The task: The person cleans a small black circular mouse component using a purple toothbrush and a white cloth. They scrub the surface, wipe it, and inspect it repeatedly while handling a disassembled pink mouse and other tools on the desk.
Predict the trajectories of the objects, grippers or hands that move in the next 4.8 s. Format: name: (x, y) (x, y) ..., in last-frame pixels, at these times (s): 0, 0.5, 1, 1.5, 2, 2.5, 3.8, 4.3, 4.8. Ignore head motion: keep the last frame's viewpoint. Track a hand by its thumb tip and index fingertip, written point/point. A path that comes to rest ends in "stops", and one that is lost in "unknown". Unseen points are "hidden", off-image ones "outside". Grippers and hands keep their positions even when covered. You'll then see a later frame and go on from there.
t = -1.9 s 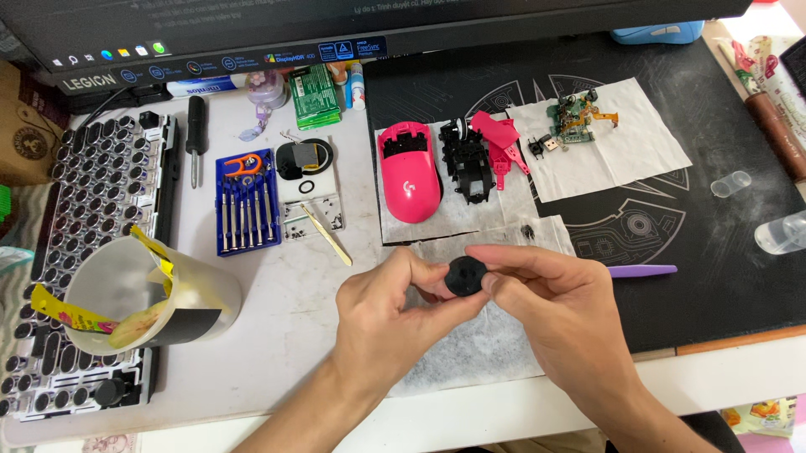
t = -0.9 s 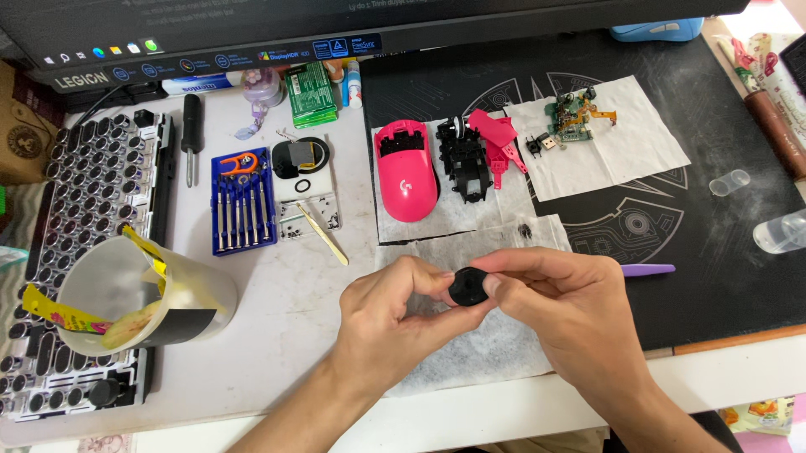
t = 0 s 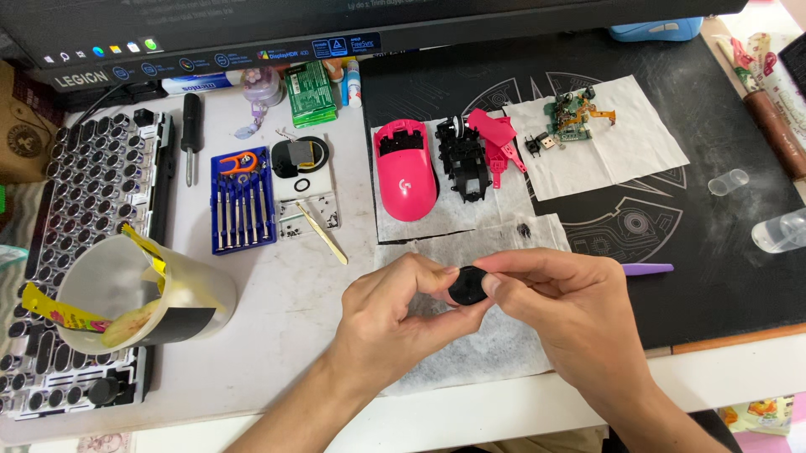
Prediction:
small black round mouse cover: (469, 286) (468, 284) (463, 270) (464, 274) (468, 289) (465, 268) (473, 276) stops
left hand: (485, 302)/(443, 288) (484, 306)/(439, 296) (470, 281)/(455, 250) (471, 288)/(462, 254) (477, 302)/(473, 268) (486, 294)/(462, 243) (472, 296)/(483, 250) (469, 292)/(480, 240) (471, 292)/(487, 243)

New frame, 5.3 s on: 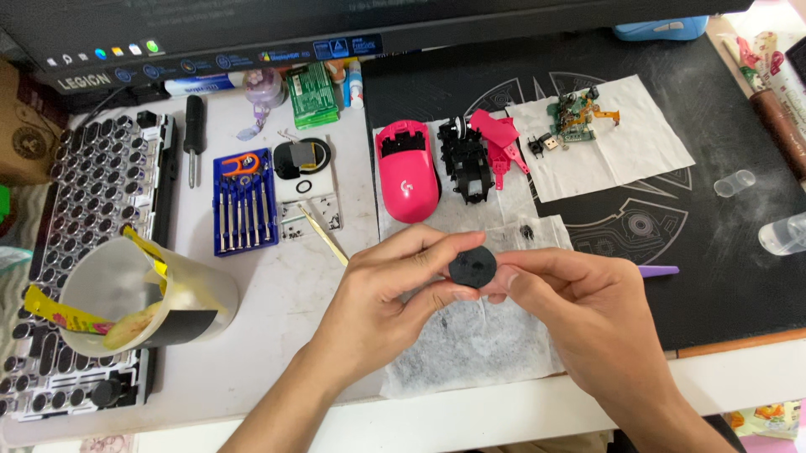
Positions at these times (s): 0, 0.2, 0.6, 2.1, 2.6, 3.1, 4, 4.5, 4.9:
small black round mouse cover: (472, 267) (472, 268) (473, 276) (463, 301) (465, 303) (468, 279) stops
left hand: (470, 291)/(481, 238) (469, 289)/(483, 240) (464, 294)/(485, 246) (451, 314)/(488, 276) (451, 313)/(488, 281) (463, 301)/(484, 254) (464, 304)/(488, 258) (457, 298)/(481, 253) (462, 304)/(485, 258)
right hand: (504, 273)/(487, 268) (504, 273)/(485, 269) (506, 283)/(487, 284) (496, 307)/(477, 320) (496, 317)/(481, 331) (497, 288)/(482, 292) (494, 293)/(483, 318) (492, 286)/(477, 298) (494, 289)/(481, 309)

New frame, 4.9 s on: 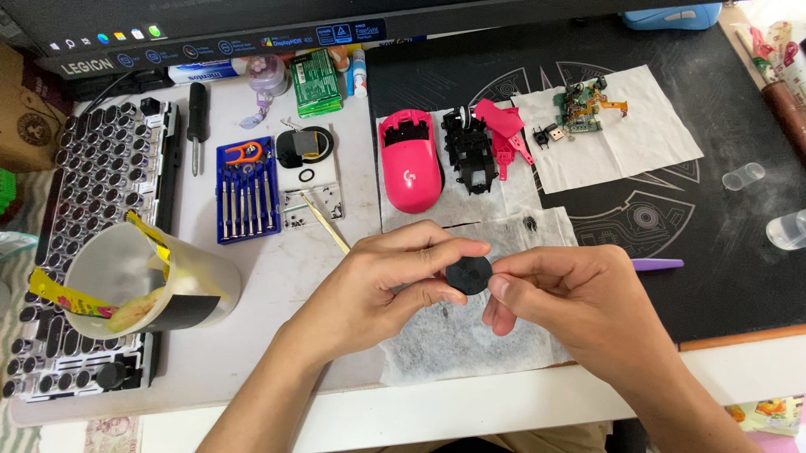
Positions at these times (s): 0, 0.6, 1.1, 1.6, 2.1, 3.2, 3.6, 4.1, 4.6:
small black round mouse cover: (469, 274) (484, 274) (474, 261) (483, 282) (479, 272) (488, 248) (482, 264) (484, 272) (482, 274)
left hand: (464, 295)/(488, 249) (482, 289)/(495, 247) (474, 284)/(482, 234) (482, 297)/(497, 257) (482, 297)/(486, 248) (479, 284)/(472, 230) (471, 287)/(472, 250) (475, 297)/(466, 267) (474, 288)/(474, 257)
right hand: (496, 281)/(483, 300) (494, 274)/(490, 281) (504, 266)/(488, 266) (484, 286)/(486, 292) (485, 274)/(473, 277) (497, 274)/(484, 220) (494, 288)/(475, 232) (487, 293)/(471, 237) (487, 293)/(472, 231)

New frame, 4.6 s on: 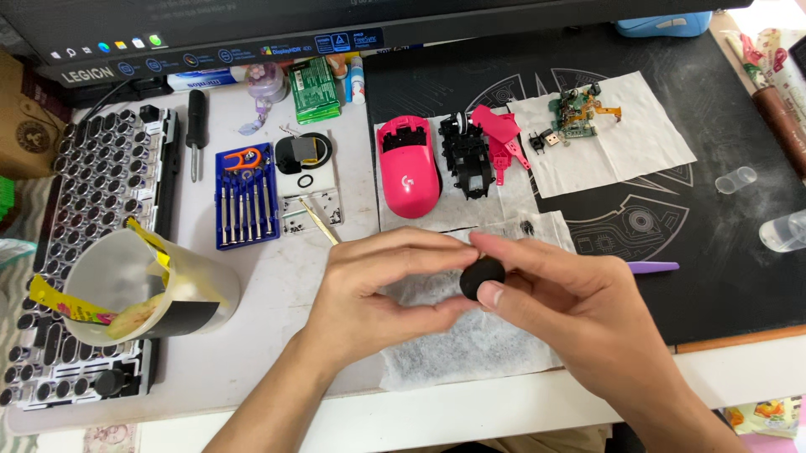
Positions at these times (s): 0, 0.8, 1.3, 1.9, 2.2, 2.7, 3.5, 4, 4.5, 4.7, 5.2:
small black round mouse cover: (481, 278) (469, 291) (471, 291) (474, 294) (473, 291) (476, 291) (473, 284) (469, 284) (473, 289) (470, 284) (475, 291)
left hand: (473, 292)/(473, 261) (473, 329)/(465, 267) (479, 333)/(460, 268) (471, 321)/(475, 266) (464, 313)/(473, 262) (470, 315)/(475, 265) (472, 308)/(467, 252) (467, 305)/(461, 260) (471, 312)/(463, 270) (463, 309)/(457, 266) (474, 316)/(466, 273)
right hand: (486, 297)/(470, 236) (482, 315)/(460, 252) (476, 317)/(457, 250) (477, 314)/(457, 258) (485, 312)/(460, 256) (475, 311)/(459, 256) (501, 297)/(475, 258) (490, 308)/(470, 257) (488, 308)/(472, 265) (489, 307)/(470, 257) (489, 310)/(474, 267)

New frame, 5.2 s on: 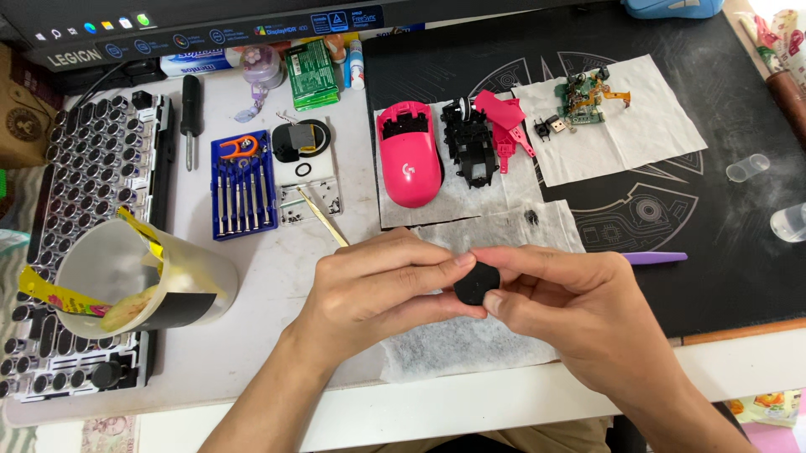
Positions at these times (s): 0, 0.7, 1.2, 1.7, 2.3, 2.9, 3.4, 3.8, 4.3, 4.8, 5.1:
small black round mouse cover: (476, 283) (477, 278) (481, 273) (487, 275) (485, 241) (474, 255) stops
left hand: (476, 308)/(467, 264) (466, 302)/(469, 256) (467, 295)/(476, 245) (479, 295)/(486, 248) (469, 259)/(479, 221) (456, 266)/(471, 243) (456, 264)/(466, 242) stops
right hand: (491, 302)/(476, 258) (499, 298)/(482, 255) (498, 294)/(489, 253) (491, 294)/(498, 265) (511, 258)/(509, 247) (490, 271)/(478, 267) (490, 270)/(475, 260) (490, 266)/(474, 259) stops

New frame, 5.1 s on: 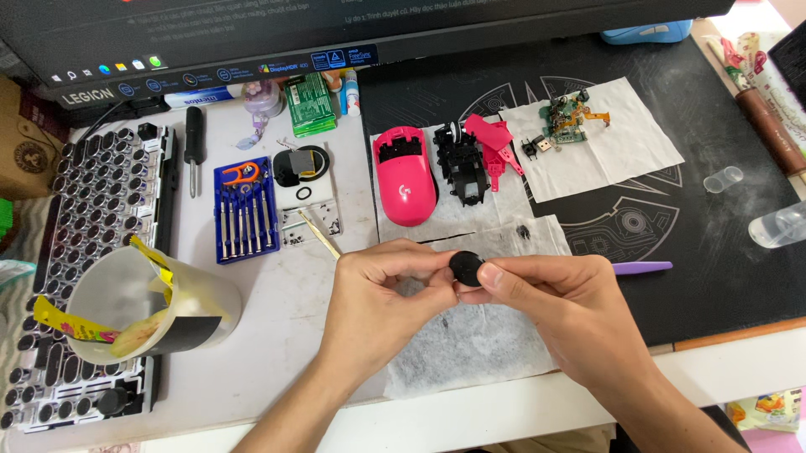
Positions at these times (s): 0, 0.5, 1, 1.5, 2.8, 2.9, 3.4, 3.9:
small black round mouse cover: (469, 268) (474, 260) (475, 260) (477, 258) (489, 278) (491, 278) (518, 293) (514, 331)
left hand: (453, 279)/(460, 261) (457, 273)/(464, 252) (462, 272)/(462, 260) (413, 245)/(417, 273) (107, 316)/(95, 294) (112, 307)/(92, 314) (466, 359)/(466, 334) (531, 374)/(526, 312)
right hand: (486, 276)/(470, 268) (497, 266)/(477, 260) (498, 266)/(480, 258) (502, 260)/(482, 258) (522, 278)/(499, 278) (525, 278)/(501, 281) (525, 325)/(527, 319) (528, 348)/(517, 339)

